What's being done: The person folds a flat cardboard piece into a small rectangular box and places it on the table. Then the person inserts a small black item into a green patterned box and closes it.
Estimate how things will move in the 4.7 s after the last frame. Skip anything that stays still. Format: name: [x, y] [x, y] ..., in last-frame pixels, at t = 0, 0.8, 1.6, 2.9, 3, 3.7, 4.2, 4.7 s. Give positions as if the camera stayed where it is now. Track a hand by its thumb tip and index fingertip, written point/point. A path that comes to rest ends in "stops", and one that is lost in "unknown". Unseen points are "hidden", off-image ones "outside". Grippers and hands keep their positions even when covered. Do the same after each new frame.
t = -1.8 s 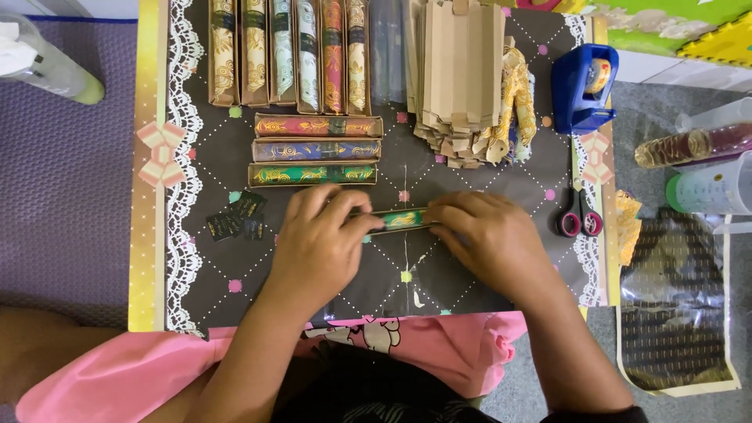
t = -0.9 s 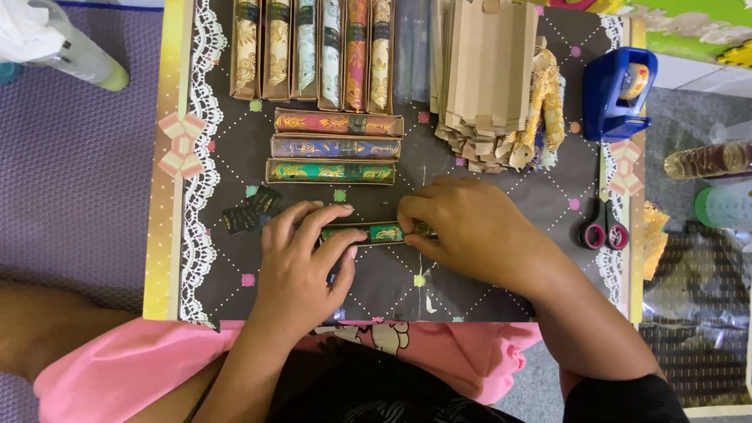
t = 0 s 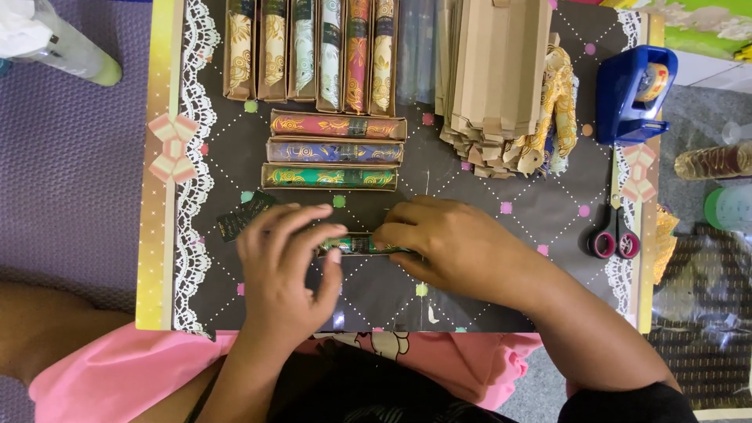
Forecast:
cardboard box with green patterned roll: [374, 243] [370, 256] [409, 268] [441, 233] [442, 233] [431, 190] [430, 192] [445, 190]
left hand: [331, 252]/[346, 232] [360, 298]/[369, 294] [406, 278]/[404, 274] [449, 274]/[462, 263] [454, 270]/[467, 259] [434, 236]/[446, 223] [427, 266]/[468, 234] [453, 259]/[469, 234]
right hand: [393, 257]/[378, 245] [385, 258]/[370, 258] [417, 270]/[410, 270] [451, 211]/[438, 202] [448, 210]/[437, 201] [471, 142]/[477, 142] [443, 140]/[478, 70] [443, 141]/[463, 81]

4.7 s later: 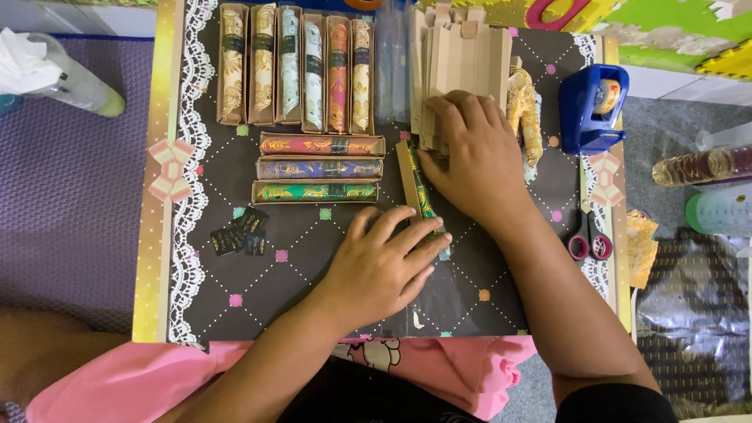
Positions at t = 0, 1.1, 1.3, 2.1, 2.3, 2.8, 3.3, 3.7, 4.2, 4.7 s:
cardboard box with green patterned roll: [421, 200] [406, 202] stops
left hand: [431, 263]/[444, 240] [413, 261]/[412, 236] [417, 259]/[415, 236] [415, 145]/[395, 92] [426, 94]/[406, 42] [429, 106]/[414, 60] [418, 268]/[417, 227] [412, 266]/[415, 234] [408, 262]/[414, 239] [406, 262]/[413, 237]
right hand: [420, 156]/[434, 102] [437, 156]/[449, 102] [438, 157]/[450, 103] [436, 153]/[428, 115] [443, 152]/[433, 108] [442, 144]/[438, 121] [408, 162]/[401, 133] [407, 164]/[397, 135] [406, 164]/[397, 141] [410, 161]/[396, 135]

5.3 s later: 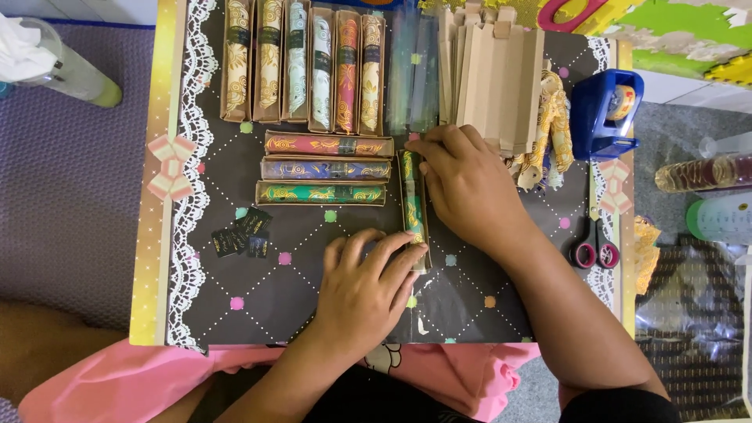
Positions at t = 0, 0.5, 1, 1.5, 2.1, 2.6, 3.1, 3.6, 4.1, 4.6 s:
cardboard box with green patterned roll: [414, 210] [421, 241] [430, 252] [397, 248] [351, 254] [342, 242] [336, 240] [298, 188] [180, 61] [206, 57]
left hand: [414, 270]/[421, 248] [426, 300]/[432, 279] [447, 307]/[457, 286] [363, 308]/[371, 274] [347, 291]/[314, 244] [330, 254]/[331, 233] [319, 255]/[320, 231] [275, 208]/[265, 183] [177, 87]/[155, 75] [197, 51]/[203, 50]
right hand: [426, 163]/[411, 141] [430, 179]/[410, 178] [432, 191]/[412, 197] [442, 184]/[425, 197] [423, 210]/[414, 231] [424, 214]/[412, 232] [426, 206]/[421, 223] stops

